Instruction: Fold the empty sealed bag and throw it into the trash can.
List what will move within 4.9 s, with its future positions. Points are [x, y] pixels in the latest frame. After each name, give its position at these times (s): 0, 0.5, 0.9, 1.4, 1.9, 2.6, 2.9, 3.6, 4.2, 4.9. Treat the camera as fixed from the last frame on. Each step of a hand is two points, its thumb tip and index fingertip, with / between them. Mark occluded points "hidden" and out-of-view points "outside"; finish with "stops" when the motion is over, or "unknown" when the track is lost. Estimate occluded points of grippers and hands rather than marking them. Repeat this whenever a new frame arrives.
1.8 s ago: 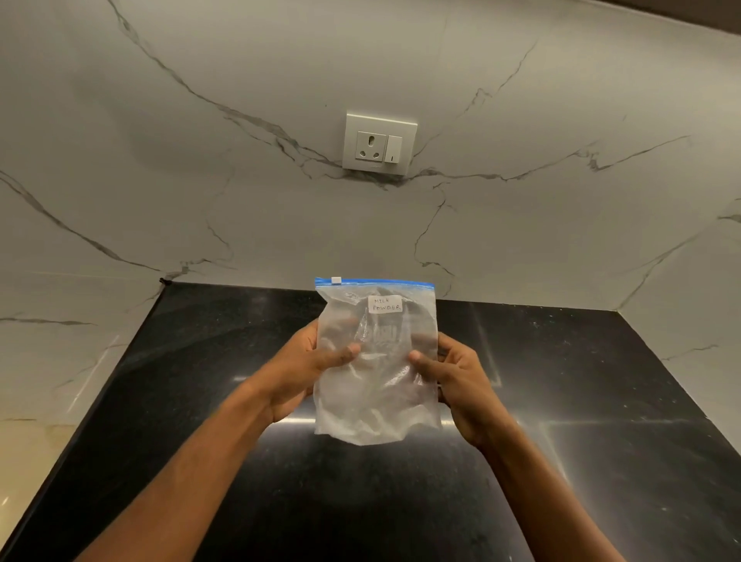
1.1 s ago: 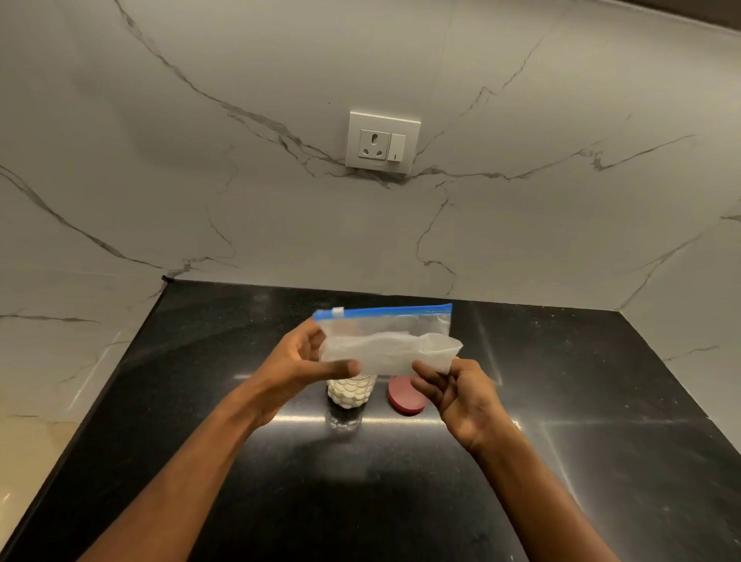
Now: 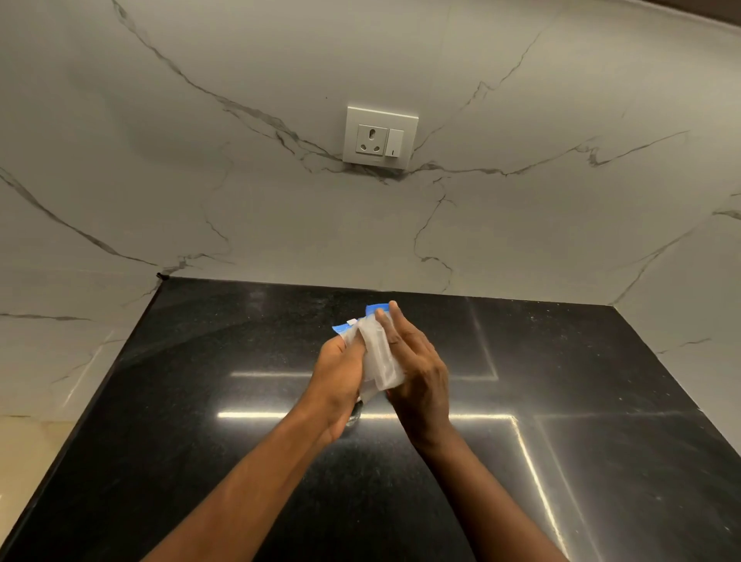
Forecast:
clear zip bag with blue seal: [374, 349] [364, 348] [370, 351] [377, 356] [377, 356] [369, 369] [344, 374] [140, 457] outside outside
left hand: [365, 324]/[384, 329] [355, 323]/[371, 326] [364, 324]/[369, 324] [357, 364]/[380, 344] [374, 361]/[365, 344] [369, 379]/[368, 361] [348, 379]/[338, 364] outside outside outside
right hand: [373, 352]/[387, 312] [362, 375]/[367, 323] [383, 358]/[379, 333] [398, 364]/[387, 344] [408, 361]/[394, 369] [384, 374]/[381, 366] [366, 383]/[366, 381] outside/[74, 546] outside outside

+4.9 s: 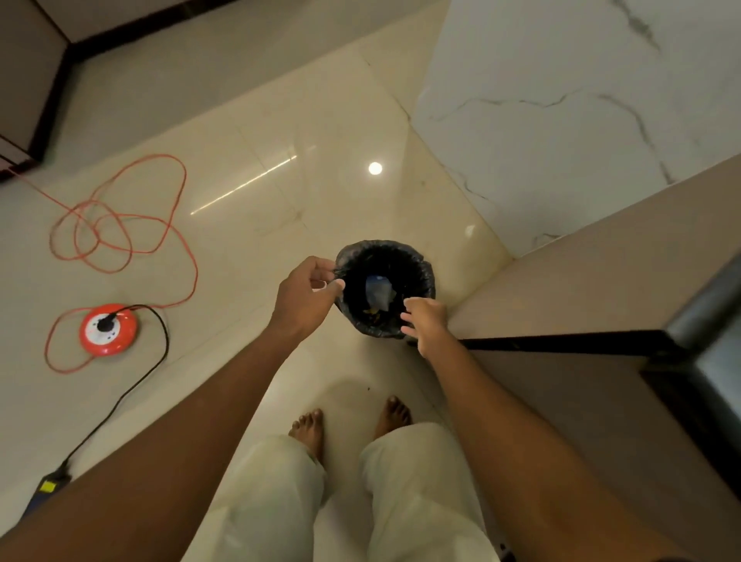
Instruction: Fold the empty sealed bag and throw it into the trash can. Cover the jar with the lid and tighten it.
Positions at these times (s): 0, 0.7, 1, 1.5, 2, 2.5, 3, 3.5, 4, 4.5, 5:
left hand: [340, 281]/[336, 271] [580, 414]/[605, 381] outside outside outside outside outside outside outside outside outside
right hand: [407, 305]/[409, 306] outside/[726, 463] outside outside outside outside outside outside outside outside outside

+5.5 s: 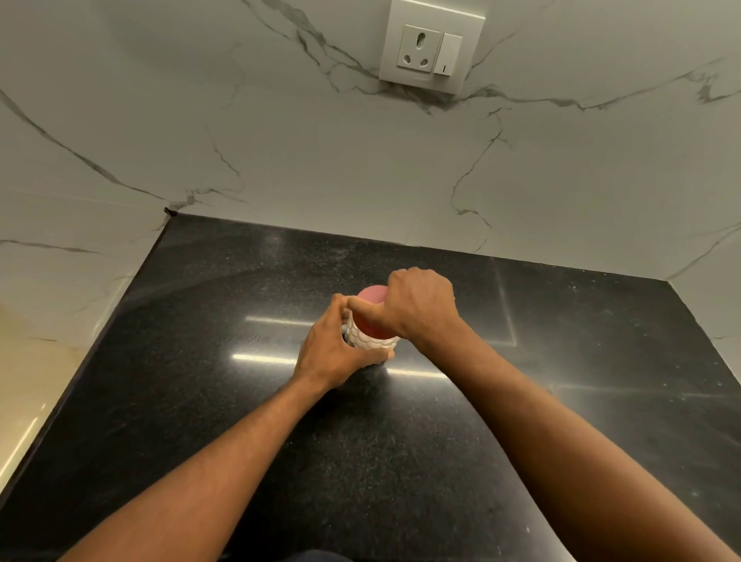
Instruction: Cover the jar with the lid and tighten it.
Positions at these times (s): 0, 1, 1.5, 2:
clear textured jar with white powder: [369, 333] [368, 334] [372, 332] [351, 281]
red round jar lid: [376, 311] [374, 308] [378, 307] [356, 255]
left hand: [395, 353]/[362, 307] [394, 355]/[359, 312] [372, 353]/[350, 309] [342, 297]/[332, 263]
right hand: [346, 296]/[403, 302] [354, 325]/[386, 289] [362, 348]/[392, 302] [341, 288]/[369, 257]

